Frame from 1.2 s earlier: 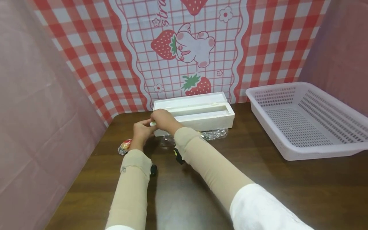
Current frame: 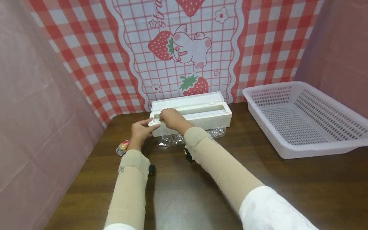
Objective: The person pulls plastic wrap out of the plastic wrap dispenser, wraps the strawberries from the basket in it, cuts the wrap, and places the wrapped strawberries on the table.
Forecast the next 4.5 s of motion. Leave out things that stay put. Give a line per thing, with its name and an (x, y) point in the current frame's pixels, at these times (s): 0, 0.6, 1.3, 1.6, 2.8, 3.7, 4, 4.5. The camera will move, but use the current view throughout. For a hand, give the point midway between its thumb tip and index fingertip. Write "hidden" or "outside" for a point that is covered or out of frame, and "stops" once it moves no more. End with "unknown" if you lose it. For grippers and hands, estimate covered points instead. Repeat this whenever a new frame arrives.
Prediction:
right hand: (167, 121) (170, 121) (172, 120) (176, 119) (188, 118) (191, 117) (192, 117) (195, 117)

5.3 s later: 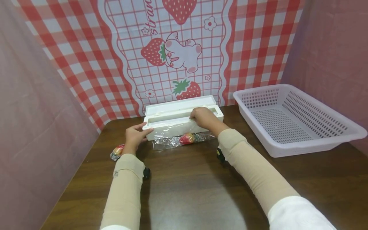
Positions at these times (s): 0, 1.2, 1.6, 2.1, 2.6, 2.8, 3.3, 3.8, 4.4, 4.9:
right hand: (195, 119) (203, 118) (204, 117) (206, 117) (209, 117) (211, 116) (214, 115) (216, 115) stops

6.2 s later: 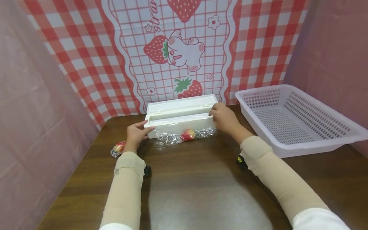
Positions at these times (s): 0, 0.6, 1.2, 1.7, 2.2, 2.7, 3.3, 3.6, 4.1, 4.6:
red and yellow strawberry: (189, 135) (185, 137) (185, 152) (187, 155) (190, 154) (191, 154) (191, 152) (191, 149) (190, 145) (190, 145)
clear plastic wrap sheet: (185, 135) (175, 137) (176, 146) (177, 148) (188, 146) (191, 152) (186, 153) (191, 149) (189, 146) (188, 146)
left hand: (155, 123) (155, 123) (155, 125) (154, 122) (189, 151) (191, 155) (189, 149) (189, 149) (181, 148) (168, 150)
right hand: (213, 119) (190, 138) (190, 152) (192, 156) (198, 152) (199, 154) (197, 149) (198, 145) (205, 145) (223, 141)

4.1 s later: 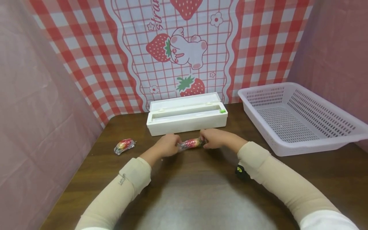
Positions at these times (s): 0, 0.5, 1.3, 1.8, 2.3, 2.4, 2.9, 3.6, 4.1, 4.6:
red and yellow strawberry: (193, 143) (192, 143) (194, 143) (195, 134) (199, 129) (200, 128) (200, 127) (199, 128) (199, 132) (205, 125)
clear plastic wrap sheet: (191, 144) (190, 144) (201, 142) (200, 134) (203, 128) (204, 126) (204, 125) (203, 126) (202, 131) (198, 126)
left hand: (183, 146) (170, 148) (199, 144) (199, 138) (205, 132) (205, 131) (207, 127) (205, 128) (204, 132) (189, 126)
right hand: (207, 143) (225, 139) (217, 139) (216, 132) (217, 122) (216, 120) (210, 126) (206, 129) (207, 130) (215, 124)

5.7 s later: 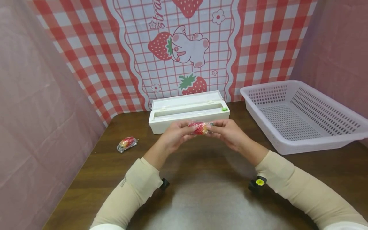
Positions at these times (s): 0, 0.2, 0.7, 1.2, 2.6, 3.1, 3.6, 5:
red and yellow strawberry: (200, 129) (199, 130) (198, 131) (198, 131) (196, 135) (182, 138) (172, 142) (132, 150)
clear plastic wrap sheet: (200, 128) (199, 130) (200, 131) (200, 130) (201, 134) (189, 138) (179, 140) (136, 149)
left hand: (200, 126) (200, 127) (197, 128) (196, 129) (200, 137) (188, 141) (178, 143) (137, 153)
right hand: (209, 127) (211, 125) (212, 128) (213, 128) (211, 129) (215, 132) (222, 134) (231, 139)

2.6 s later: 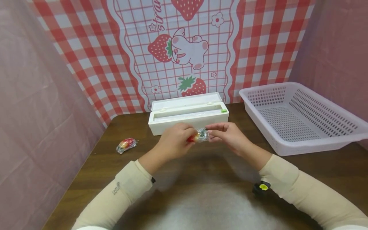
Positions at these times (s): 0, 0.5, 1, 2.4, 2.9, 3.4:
red and yellow strawberry: (195, 136) (182, 140) (171, 143) (131, 151) (129, 153) hidden
clear plastic wrap sheet: (201, 135) (189, 139) (178, 141) (135, 150) (133, 152) hidden
left hand: (199, 138) (187, 142) (178, 144) (136, 154) (132, 154) unknown
right hand: (210, 130) (215, 134) (222, 136) (230, 140) (228, 141) unknown

